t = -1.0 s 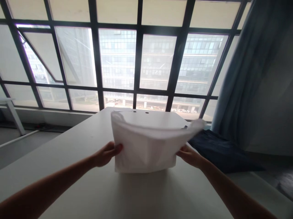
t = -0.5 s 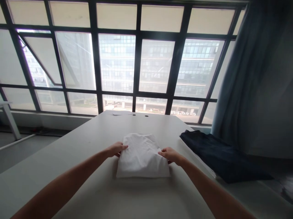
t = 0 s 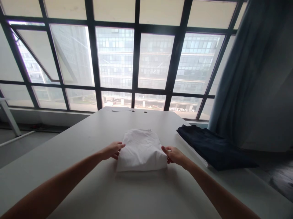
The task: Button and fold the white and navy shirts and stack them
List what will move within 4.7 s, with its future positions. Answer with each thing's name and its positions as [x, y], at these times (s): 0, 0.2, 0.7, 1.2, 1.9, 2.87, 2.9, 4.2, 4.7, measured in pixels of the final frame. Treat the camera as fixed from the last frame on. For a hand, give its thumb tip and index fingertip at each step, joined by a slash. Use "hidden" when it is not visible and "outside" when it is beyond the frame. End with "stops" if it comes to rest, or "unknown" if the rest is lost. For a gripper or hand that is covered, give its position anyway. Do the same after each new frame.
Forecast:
white shirt: [142, 151] [141, 152] [143, 156] [141, 157] [144, 184] [142, 183] [142, 183] [136, 181] [137, 182]
left hand: [128, 146]/[126, 147] [125, 157]/[122, 150] [125, 167]/[123, 157] [136, 166]/[136, 157] [132, 175]/[135, 169] [130, 154]/[131, 146] [131, 156]/[131, 147] [142, 177]/[145, 168] [124, 154]/[127, 147]
right hand: [160, 148]/[162, 152] [161, 157]/[163, 149] [164, 167]/[166, 153] [153, 160]/[153, 148] [152, 161]/[155, 157] [138, 147]/[140, 140] [137, 148]/[139, 141] [150, 152]/[150, 151] [150, 153]/[151, 153]

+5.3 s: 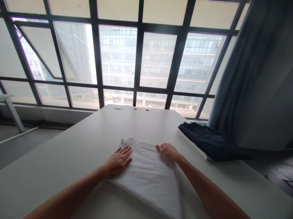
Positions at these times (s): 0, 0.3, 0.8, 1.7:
white shirt: [146, 172] [165, 153] [210, 127] [212, 139]
left hand: [132, 159]/[134, 151] [131, 156]/[133, 149] [131, 161]/[131, 152] [139, 142]/[137, 137]
right hand: [156, 145]/[160, 152] [172, 130]/[174, 131] [216, 103]/[218, 109] [146, 142]/[148, 138]

